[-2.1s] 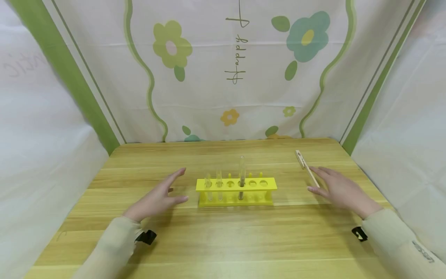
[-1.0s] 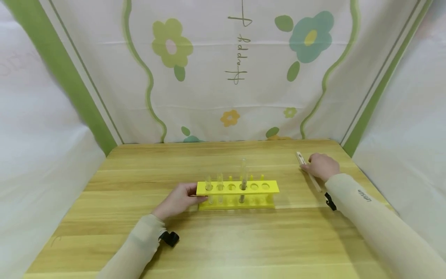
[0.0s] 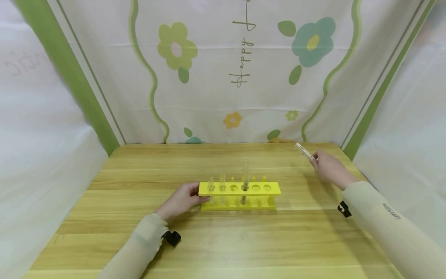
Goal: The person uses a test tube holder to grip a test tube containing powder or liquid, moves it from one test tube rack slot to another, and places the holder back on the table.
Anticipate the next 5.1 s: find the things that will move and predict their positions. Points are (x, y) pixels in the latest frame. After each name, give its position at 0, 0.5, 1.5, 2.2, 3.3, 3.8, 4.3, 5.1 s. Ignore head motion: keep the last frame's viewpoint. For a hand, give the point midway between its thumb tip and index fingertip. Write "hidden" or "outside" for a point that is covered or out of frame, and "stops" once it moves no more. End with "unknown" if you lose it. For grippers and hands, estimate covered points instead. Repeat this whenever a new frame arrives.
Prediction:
wooden test tube holder: (312, 158) (311, 160) (296, 163) (274, 161) (267, 168) (266, 170) (264, 177) (260, 184)
right hand: (314, 162) (312, 162) (298, 168) (274, 165) (269, 168) (268, 171) (265, 178) (261, 185)

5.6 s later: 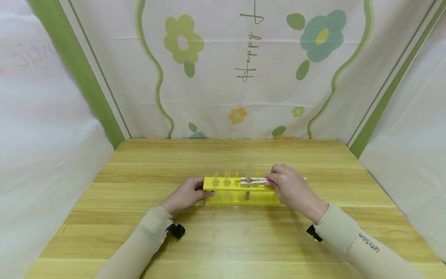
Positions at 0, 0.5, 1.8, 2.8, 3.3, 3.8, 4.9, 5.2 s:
wooden test tube holder: (265, 181) (267, 174) (292, 143) (288, 154) (285, 160) (283, 164) (280, 172) (279, 175)
glass test tube with dark powder: (248, 181) (250, 176) (271, 144) (269, 154) (266, 160) (265, 164) (263, 173) (262, 176)
right hand: (266, 182) (268, 175) (295, 143) (291, 156) (288, 161) (285, 166) (281, 175) (280, 177)

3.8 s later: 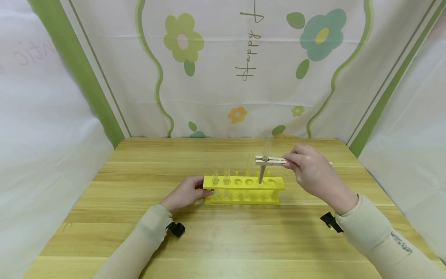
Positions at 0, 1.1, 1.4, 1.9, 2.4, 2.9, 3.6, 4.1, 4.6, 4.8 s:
wooden test tube holder: (283, 162) (279, 171) (279, 173) (277, 176) (276, 178) (276, 178) (280, 174) (285, 164) (301, 144) (310, 136)
glass test tube with dark powder: (264, 162) (262, 172) (261, 174) (260, 177) stops
right hand: (285, 164) (281, 173) (280, 175) (279, 178) (278, 179) (278, 179) (281, 174) (286, 165) (303, 144) (312, 135)

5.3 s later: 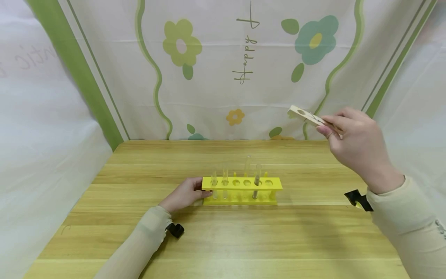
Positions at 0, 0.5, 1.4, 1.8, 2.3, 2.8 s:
wooden test tube holder: (321, 122) (338, 118) (335, 147) (330, 160) (326, 166) (324, 168)
right hand: (323, 124) (340, 121) (335, 151) (333, 163) (329, 173) (329, 173)

